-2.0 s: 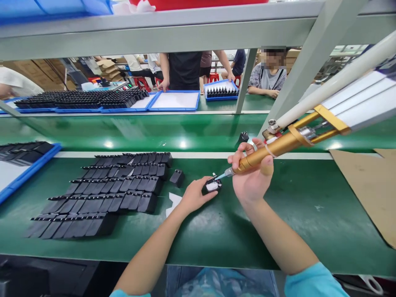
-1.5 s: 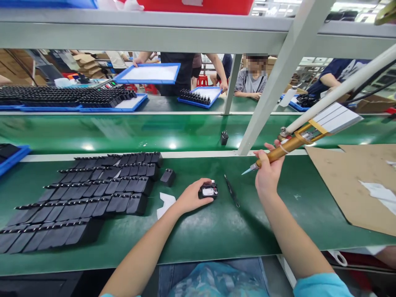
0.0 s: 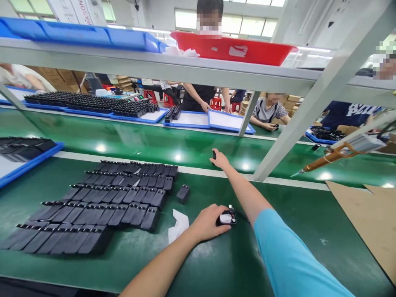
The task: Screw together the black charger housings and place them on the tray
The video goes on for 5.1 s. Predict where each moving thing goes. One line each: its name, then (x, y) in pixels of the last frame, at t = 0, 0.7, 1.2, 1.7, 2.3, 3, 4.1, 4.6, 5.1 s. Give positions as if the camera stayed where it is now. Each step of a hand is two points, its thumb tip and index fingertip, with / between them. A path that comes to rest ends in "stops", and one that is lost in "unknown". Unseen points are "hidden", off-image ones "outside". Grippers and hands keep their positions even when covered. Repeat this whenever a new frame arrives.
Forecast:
black tweezers: (254, 223) (254, 225) (254, 226) (255, 230) (272, 239) (267, 240) (257, 231) stops
black charger housing: (226, 218) (227, 216) (225, 217) (226, 218) (229, 224) stops
black charger housing: (214, 154) (240, 189) stops
left hand: (229, 229)/(230, 213) (229, 226)/(230, 211) (229, 227)/(229, 211) (229, 228)/(229, 212) (234, 234)/(232, 217) (234, 238)/(233, 220) stops
right hand: (210, 157)/(213, 151) (243, 214)/(242, 210) (252, 222)/(246, 199) (254, 217)/(244, 211) (250, 225)/(239, 225) (242, 234)/(244, 232) (240, 231)/(239, 230) (242, 233)/(240, 233) (244, 236)/(243, 235)

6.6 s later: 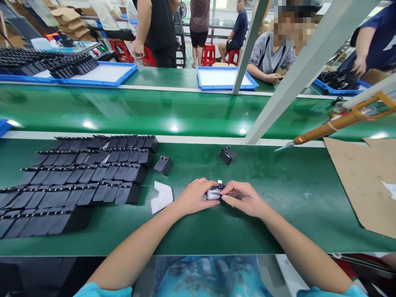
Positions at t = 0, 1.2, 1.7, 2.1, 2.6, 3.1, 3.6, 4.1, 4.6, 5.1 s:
gold glue dispenser: (334, 126) (334, 126) (334, 126) (334, 126) (334, 126) (334, 126) (309, 115) (307, 119) (313, 116) (319, 115)
black tweezers: (238, 196) (255, 181) (235, 187) (232, 190) stops
black charger housing: (215, 193) (215, 192) (213, 188) (213, 185) (218, 186) (221, 186) (217, 193) (215, 190) (215, 195) (212, 192)
left hand: (218, 202)/(219, 187) (220, 205)/(219, 184) (220, 196)/(219, 184) (220, 192)/(223, 180) (221, 196)/(228, 180) (220, 195)/(231, 185) (224, 202)/(231, 189) (224, 199)/(227, 193) (226, 208)/(227, 190) (219, 197)/(226, 191)
right hand: (224, 199)/(223, 197) (243, 180)/(239, 178) (240, 180)/(230, 180) (275, 168)/(276, 158) (338, 124)/(346, 123) (302, 127)/(318, 120) (274, 121)/(275, 108) (272, 119)/(271, 109) (279, 117)/(274, 111) (280, 116)/(275, 111)

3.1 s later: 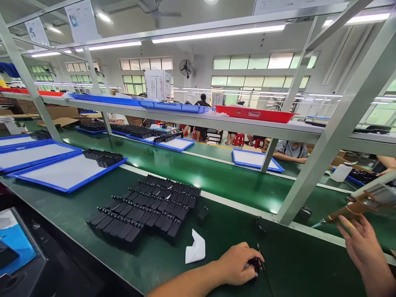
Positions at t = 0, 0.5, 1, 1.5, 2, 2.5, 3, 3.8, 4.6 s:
gold glue dispenser: (351, 210) (320, 203) (318, 205) (321, 203) (325, 203) (322, 203) (322, 203) (324, 203) (326, 204)
black charger housing: (254, 264) (250, 268) (247, 266) (248, 272) (245, 267) (241, 267) stops
black charger housing: (203, 213) (203, 213) (203, 213) (203, 213) (203, 213) (206, 211) (206, 212) hidden (242, 249)
left hand: (254, 272)/(266, 263) (259, 279)/(267, 265) (259, 279)/(263, 273) (262, 291)/(263, 268) (254, 271)/(261, 267) (214, 207)/(209, 199) (211, 206)/(211, 207) (250, 244)/(253, 245) (256, 283)/(257, 265)
right hand: (336, 218)/(351, 216) (297, 201)/(297, 192) (295, 199)/(294, 193) (300, 199)/(296, 194) (300, 198)/(297, 195) stops

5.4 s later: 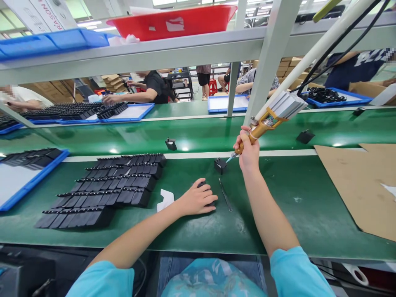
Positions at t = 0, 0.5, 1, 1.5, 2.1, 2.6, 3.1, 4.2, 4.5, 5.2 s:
gold glue dispenser: (260, 130) (260, 129) (259, 131) (252, 140) (255, 137) (263, 132) (262, 131) (246, 138) (245, 139) (245, 142)
black charger housing: (210, 203) (203, 193) (163, 198) (119, 229) (110, 216) (114, 213) stops
black charger housing: (203, 186) (199, 183) (153, 206) (107, 229) hidden hidden hidden (103, 214) stops
black charger housing: (171, 144) (171, 144) (171, 144) (171, 144) (171, 144) (124, 137) (155, 129) (203, 189) (199, 182) (194, 182)
left hand: (215, 207)/(216, 199) (209, 199)/(209, 181) (141, 197)/(161, 179) (116, 222)/(108, 212) (121, 206)/(97, 197) (136, 145)/(124, 137) (160, 141)/(155, 131) (207, 193)/(205, 180) (204, 186)/(200, 178) (199, 185)/(196, 177)
right hand: (241, 131)/(243, 129) (242, 131)/(243, 129) (241, 134)/(244, 129) (243, 135)/(245, 130) (239, 137)/(242, 130) (239, 136)/(249, 128) (240, 134)/(246, 129) (225, 140)/(225, 137) (223, 143)/(225, 142) (224, 149)/(225, 149)

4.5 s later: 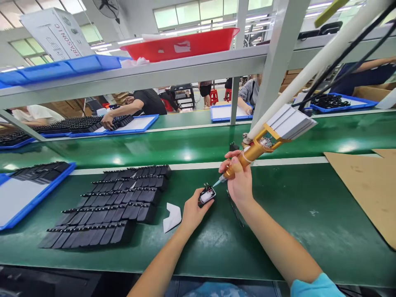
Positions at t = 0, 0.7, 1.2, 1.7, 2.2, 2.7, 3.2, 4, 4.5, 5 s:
gold glue dispenser: (255, 151) (256, 155) (254, 156) (255, 161) (254, 155) (254, 154) (254, 153) stops
black charger housing: (207, 196) (201, 195) (204, 195) (209, 200) (200, 197) (199, 200) (206, 203) (189, 203) (137, 238) (128, 232)
left hand: (211, 199)/(207, 190) (207, 199)/(203, 190) (209, 200)/(206, 188) (215, 206)/(211, 192) (202, 203)/(202, 193) (205, 199)/(207, 193) (212, 209)/(212, 197) (182, 193)/(194, 182) (149, 232)/(145, 219) (138, 183)/(132, 172)
right hand: (233, 156)/(233, 154) (235, 163)/(234, 162) (234, 166)/(233, 158) (233, 173)/(231, 169) (240, 166)/(235, 155) (239, 161)/(236, 152) (240, 160)/(237, 153) (242, 158)/(239, 151) stops

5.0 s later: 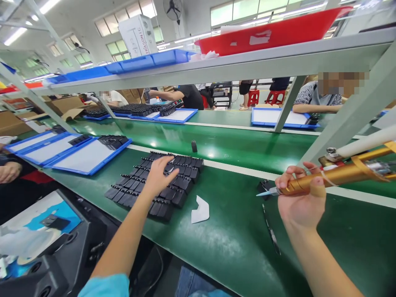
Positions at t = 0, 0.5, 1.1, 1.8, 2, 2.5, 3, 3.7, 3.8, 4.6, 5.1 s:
gold glue dispenser: (343, 174) (340, 174) (340, 169) (337, 169) (339, 169) (335, 171) (337, 172) (340, 174) (338, 177) (340, 182) (342, 185)
black charger housing: (194, 147) (192, 145) (241, 205) (240, 210) (243, 213) (244, 216) (245, 217) (235, 198) (234, 198) (237, 202) (244, 208)
left hand: (178, 169)/(175, 158) (199, 139)/(194, 139) (236, 208)/(244, 198) (242, 219)/(247, 199) (239, 212)/(242, 195) (246, 227)/(249, 208) (244, 209)/(249, 208) (240, 208)/(238, 194) (239, 205)/(237, 192) (240, 209)/(239, 194) (247, 214)/(247, 200)
right hand: (318, 177)/(307, 165) (312, 175)/(306, 164) (315, 171)/(310, 165) (314, 170)/(309, 163) (314, 171)/(309, 163) (307, 174)/(303, 165) (305, 175)/(302, 166) (309, 181)/(302, 171) (309, 182)/(300, 172) (310, 187)/(298, 176) (311, 193)/(298, 178)

